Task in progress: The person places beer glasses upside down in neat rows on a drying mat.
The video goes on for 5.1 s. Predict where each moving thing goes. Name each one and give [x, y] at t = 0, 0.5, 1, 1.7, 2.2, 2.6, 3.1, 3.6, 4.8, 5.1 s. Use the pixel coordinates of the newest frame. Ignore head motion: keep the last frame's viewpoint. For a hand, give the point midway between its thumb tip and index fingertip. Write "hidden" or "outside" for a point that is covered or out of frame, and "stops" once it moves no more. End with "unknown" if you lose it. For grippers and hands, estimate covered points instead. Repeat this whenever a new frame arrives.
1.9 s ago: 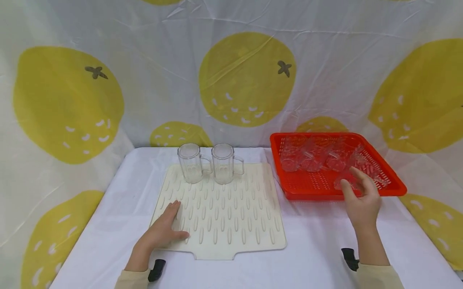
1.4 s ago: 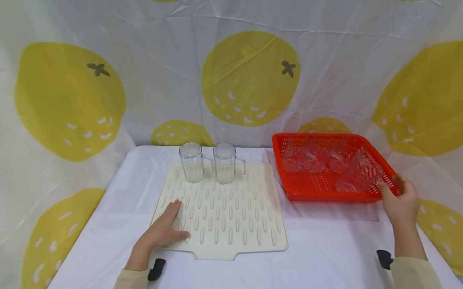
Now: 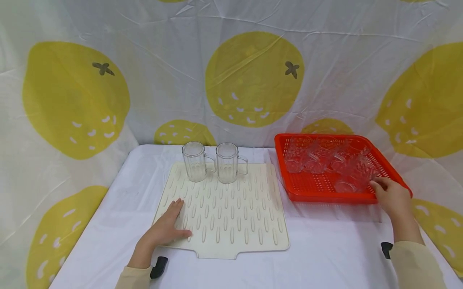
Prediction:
clear beer mug with handle: [354, 176] [359, 174] [361, 172] [360, 168] [352, 164] [341, 160] [321, 156] [300, 159] [252, 170] [245, 173]
right hand: [380, 180] [385, 179] [391, 172] [387, 171] [382, 166] [369, 160] [349, 157] [326, 161] [278, 169] [271, 173]

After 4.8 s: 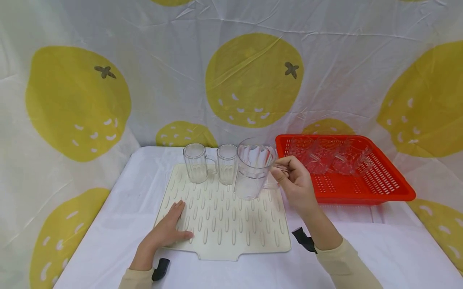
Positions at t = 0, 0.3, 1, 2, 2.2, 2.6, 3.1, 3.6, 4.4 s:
clear beer mug with handle: [252, 169] [245, 173] [234, 185] [227, 205] [228, 207] [228, 209] [234, 206] [237, 205] [239, 202]
left hand: [192, 219] [194, 217] [223, 199] [227, 191] [229, 191] [230, 191] [228, 190] [233, 190] [242, 196]
right hand: [279, 169] [271, 173] [256, 186] [248, 203] [247, 206] [247, 209] [261, 192] [261, 190] [262, 196]

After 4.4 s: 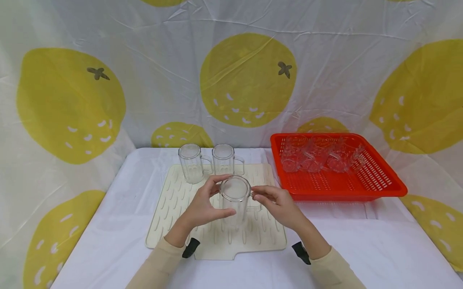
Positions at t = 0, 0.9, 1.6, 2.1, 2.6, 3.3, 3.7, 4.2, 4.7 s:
clear beer mug with handle: [234, 201] [248, 185] [254, 172] stops
left hand: [237, 195] [251, 177] [256, 164] [256, 164] [256, 162] [253, 159] [229, 174] [196, 202] [185, 221]
right hand: [257, 195] [270, 183] [274, 168] [273, 167] [273, 169] [279, 167] [296, 165] [308, 162] [316, 161]

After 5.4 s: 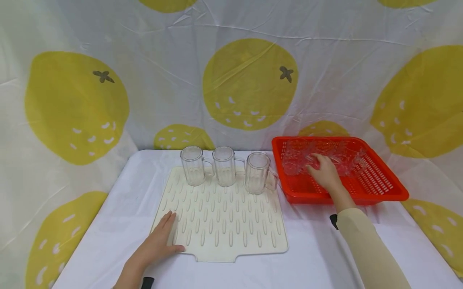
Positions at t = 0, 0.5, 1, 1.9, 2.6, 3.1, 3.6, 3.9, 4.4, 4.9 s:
clear beer mug with handle: [292, 160] [292, 160] [292, 159] [298, 164] [304, 154] [300, 143] [287, 141] [274, 146] [252, 159] [236, 170]
right hand: [314, 161] [311, 161] [310, 162] [315, 161] [325, 154] [322, 146] [312, 146] [300, 152] [278, 164] [265, 176]

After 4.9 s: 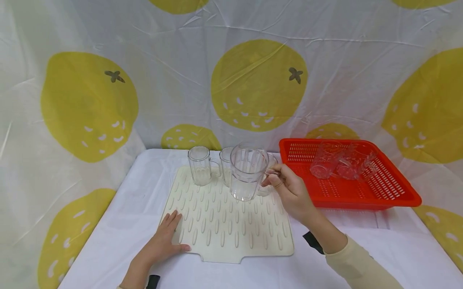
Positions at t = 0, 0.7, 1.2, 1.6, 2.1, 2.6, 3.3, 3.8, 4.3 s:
clear beer mug with handle: [247, 172] [232, 184] [229, 189] [230, 193] [227, 196] [224, 211] [224, 219] [224, 223] [225, 226]
left hand: [189, 232] [195, 227] [212, 213] [229, 214] [229, 204] [225, 198] stops
right hand: [273, 178] [257, 189] [253, 194] [254, 198] [250, 203] [248, 216] [250, 230] [262, 197] [255, 200]

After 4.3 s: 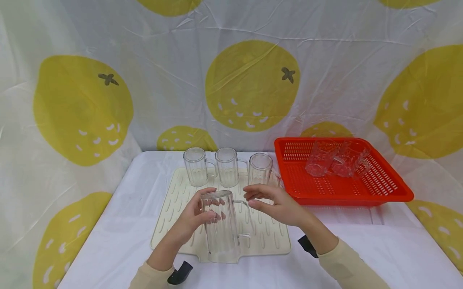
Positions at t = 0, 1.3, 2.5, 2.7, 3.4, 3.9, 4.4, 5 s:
clear beer mug with handle: [221, 226] [217, 220] [197, 211] [191, 206] [183, 195] [180, 195] [181, 196] [185, 195]
left hand: [221, 201] [219, 210] [194, 202] [188, 198] [180, 189] [178, 190] [179, 189] [177, 210]
right hand: [251, 199] [238, 213] [216, 205] [210, 199] [199, 190] [196, 190] [197, 190] [209, 191]

